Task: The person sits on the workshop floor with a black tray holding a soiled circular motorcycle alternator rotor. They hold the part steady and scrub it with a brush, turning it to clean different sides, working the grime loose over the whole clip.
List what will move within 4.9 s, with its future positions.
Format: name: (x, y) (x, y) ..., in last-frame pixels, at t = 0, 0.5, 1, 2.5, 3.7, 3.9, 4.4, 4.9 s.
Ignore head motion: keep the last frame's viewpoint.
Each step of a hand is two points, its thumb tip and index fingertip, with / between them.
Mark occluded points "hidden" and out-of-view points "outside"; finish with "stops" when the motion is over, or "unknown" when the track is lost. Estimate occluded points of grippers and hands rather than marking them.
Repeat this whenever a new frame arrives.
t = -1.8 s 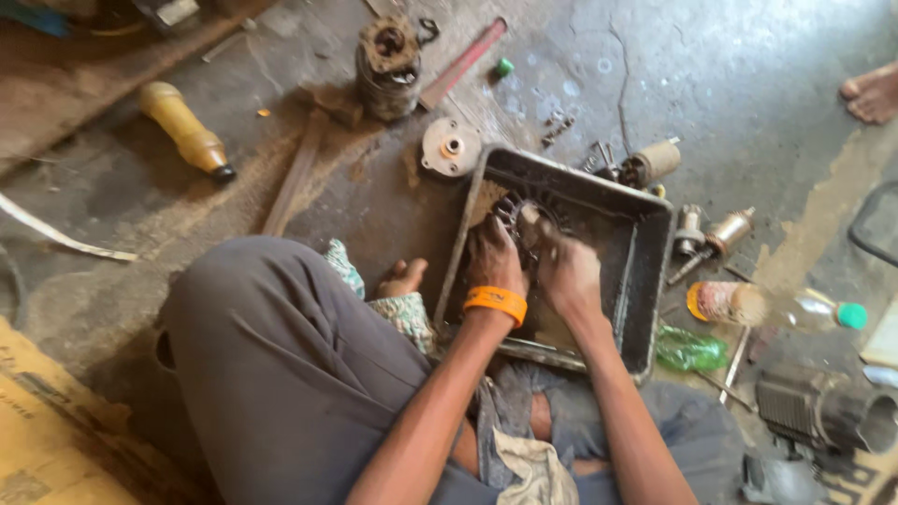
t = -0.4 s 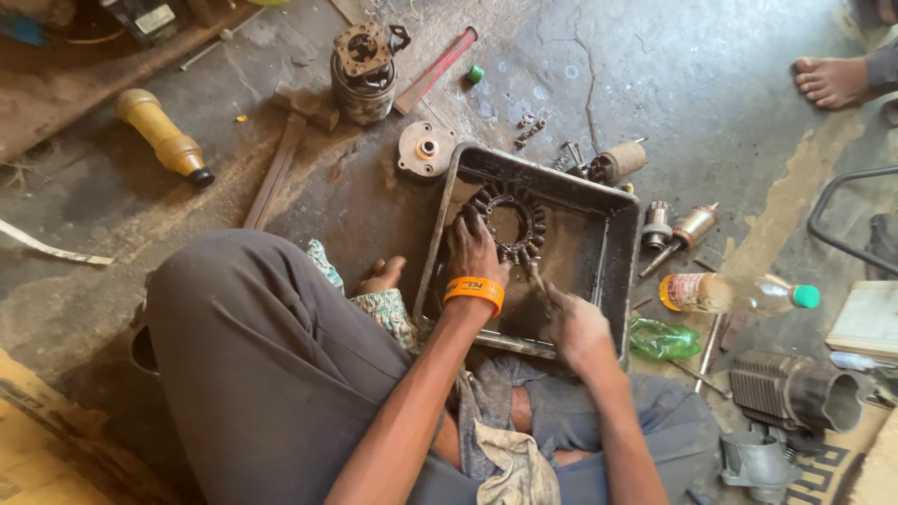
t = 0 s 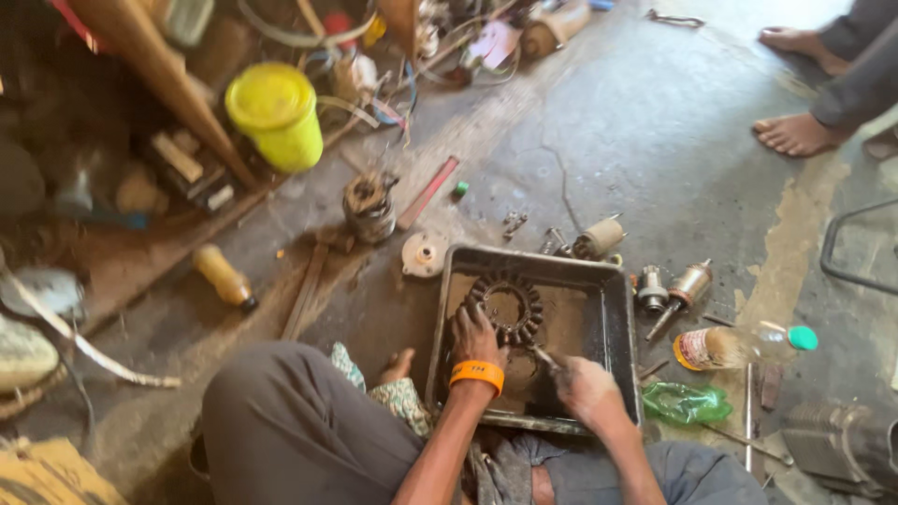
circular alternator coil with cable: (504, 307) (486, 306) (492, 309) (490, 315) (494, 323) (492, 326) (483, 326) (477, 335)
small scrubbing brush: (546, 359) (522, 353) (536, 335) (536, 369) (535, 342) (528, 317) (524, 356) (520, 324)
left hand: (506, 347)/(471, 301) (486, 348)/(449, 296) (489, 351)/(453, 298) (497, 361)/(489, 336) (507, 363)/(495, 351) (509, 366)/(494, 348) (495, 374)/(483, 353) (466, 381)/(476, 350)
right hand: (557, 385)/(556, 375) (534, 370)/(532, 348) (551, 371)/(536, 345) (553, 385)/(540, 363) (553, 362)/(543, 349) (549, 359)/(538, 343) (538, 373)/(528, 359) (533, 348)/(526, 333)

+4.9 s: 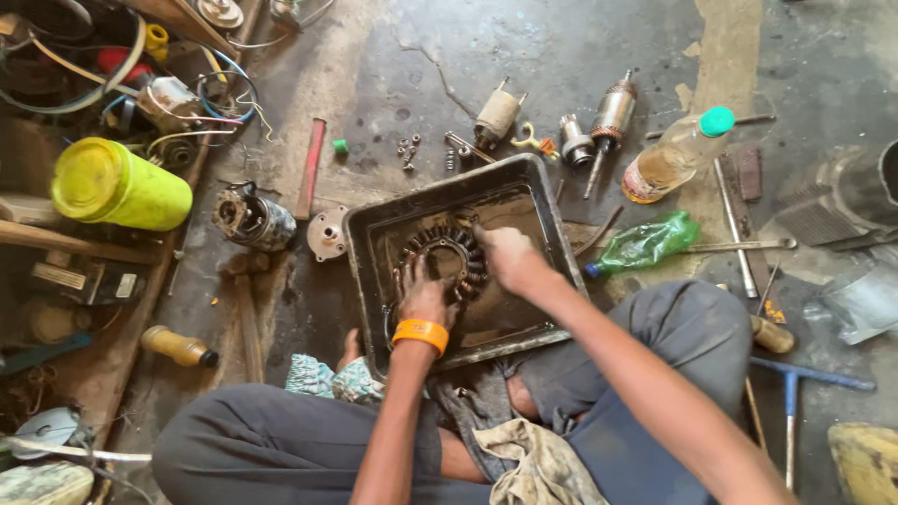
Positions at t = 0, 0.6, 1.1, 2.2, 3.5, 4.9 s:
circular alternator coil with cable: (445, 264) (464, 264) (472, 245) (469, 241) (472, 252) (480, 278)
small scrubbing brush: (478, 233) (511, 263) (506, 236) (500, 224) (495, 278) (506, 205)
left hand: (455, 310)/(452, 278) (495, 305)/(489, 283) (500, 263)/(498, 247) (495, 262)/(499, 258) (468, 302)/(461, 280) (467, 263)/(441, 249)
right hand: (500, 248)/(489, 237) (530, 276)/(514, 263) (536, 262)/(521, 248) (530, 250)/(516, 227) (526, 284)/(507, 270) (526, 214)/(513, 198)

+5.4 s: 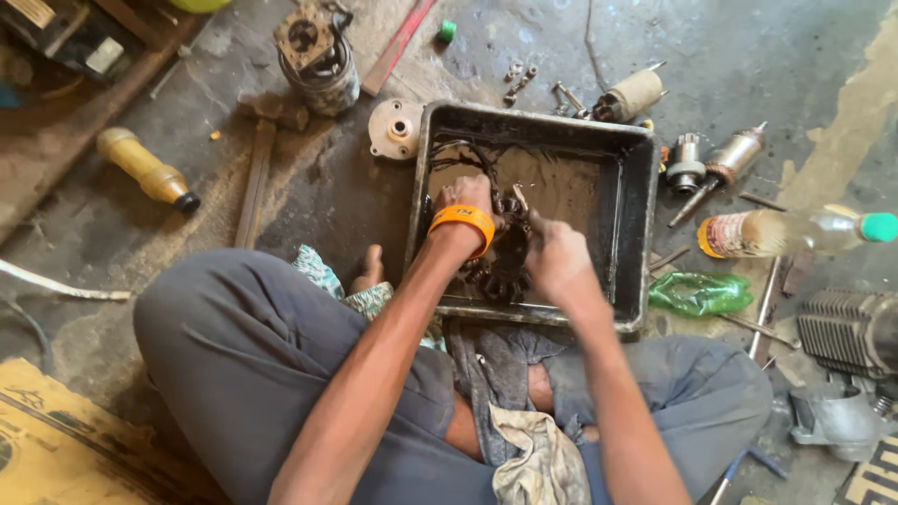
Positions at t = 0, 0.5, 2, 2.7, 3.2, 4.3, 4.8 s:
circular alternator coil with cable: (497, 252) (518, 248) (532, 245) (526, 243) (521, 244) (501, 195) (490, 201)
small scrubbing brush: (525, 208) (516, 233) (552, 216) (573, 229) (558, 235) (564, 241) (541, 224)
left hand: (503, 223)/(481, 201) (509, 228)/(490, 211) (513, 199)/(513, 199) (482, 152)/(479, 122) (514, 211)/(488, 166) (498, 171)/(461, 113) (478, 172)/(445, 124)
right hand: (539, 239)/(536, 213) (522, 267)/(519, 249) (578, 249)/(564, 216) (581, 252)/(583, 234) (566, 258)/(573, 240) (573, 256)/(570, 231) (555, 249)/(545, 230)

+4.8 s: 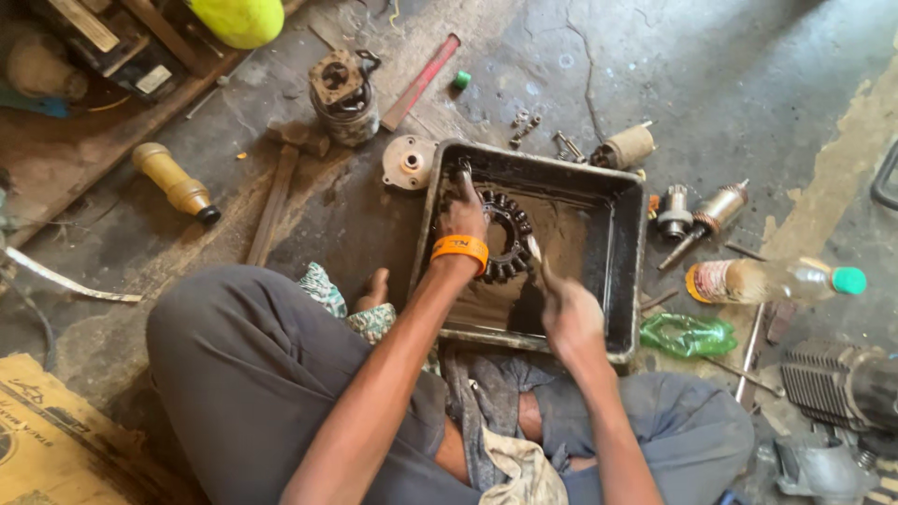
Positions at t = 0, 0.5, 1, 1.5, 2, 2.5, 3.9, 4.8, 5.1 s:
circular alternator coil with cable: (491, 237) (490, 239) (497, 224) (505, 213) (512, 218) (506, 220) stops
small scrubbing brush: (539, 261) (533, 246) (566, 212) (553, 255) (550, 221) (548, 259) (556, 249) (541, 265) (539, 266)
left hand: (481, 209)/(453, 163) (479, 201)/(458, 160) (483, 192)/(462, 175) (491, 192)/(481, 160) (502, 179)/(488, 160) (490, 183)/(470, 150) (491, 191)/(461, 156) stops
right hand: (551, 286)/(542, 267) (547, 284)/(541, 260) (571, 232)/(572, 211) (556, 273)/(553, 247) (559, 263)/(562, 244) (558, 272)/(555, 247) (565, 287)/(562, 261) (557, 285)/(558, 262) (553, 290)/(553, 268)

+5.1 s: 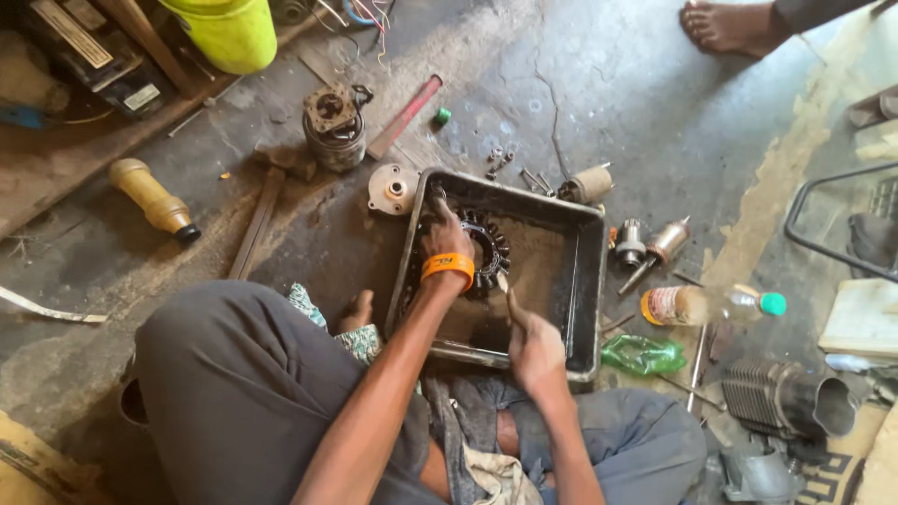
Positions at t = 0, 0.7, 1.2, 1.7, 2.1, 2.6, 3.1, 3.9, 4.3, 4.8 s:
circular alternator coil with cable: (473, 252) (462, 247) (467, 257) (478, 249) (480, 253) (485, 249) (494, 253) (507, 250) (475, 257) (460, 232)
small scrubbing brush: (507, 292) (495, 255) (503, 282) (516, 280) (506, 300) (512, 292) (539, 260) (547, 288) (526, 266) (538, 263)
left hand: (460, 225)/(434, 188) (454, 226)/(416, 203) (463, 227)/(417, 210) (474, 221)/(423, 209) (479, 225)/(427, 213) (485, 219)/(431, 208) (498, 219)/(476, 204) (529, 238)/(493, 207) (475, 233)/(461, 223) (470, 250)/(435, 211)
right hand: (520, 315)/(520, 294) (506, 283)/(506, 262) (512, 306)/(511, 280) (519, 319)/(518, 294) (520, 324)/(516, 296) (527, 328)/(518, 298) (547, 276)/(545, 258) (555, 305)/(557, 279) (544, 290)/(539, 266) (542, 286)/(542, 271)

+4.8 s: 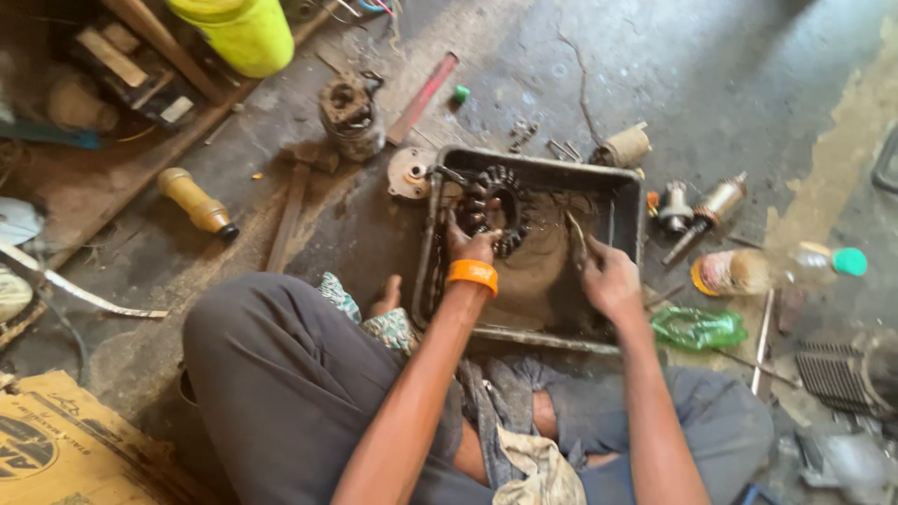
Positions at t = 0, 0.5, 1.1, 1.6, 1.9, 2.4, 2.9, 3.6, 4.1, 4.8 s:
circular alternator coil with cable: (492, 210) (485, 217) (482, 218) (492, 209) (503, 218) (501, 224) (506, 227) (518, 229) (514, 226) (518, 214)
small scrubbing brush: (578, 236) (530, 247) (526, 251) (566, 221) (535, 253) (538, 265) (547, 245) (593, 256) (560, 255) (557, 285)
left hand: (503, 228)/(466, 191) (489, 228)/(462, 207) (482, 199)/(471, 210) (486, 187)/(486, 198) (493, 193)/(483, 202) (501, 206)/(476, 223) (505, 206)/(486, 222) (518, 206)/(484, 230) (514, 200)/(488, 216) (535, 208)/(514, 216)
right hand: (584, 259)/(583, 244) (548, 276)/(544, 259) (527, 271)/(532, 240) (554, 220)/(559, 197) (539, 272)/(546, 246) (553, 292)/(551, 271) (561, 279)/(562, 252) (602, 276)/(603, 259) (569, 283)/(570, 259) (582, 308)/(578, 283)

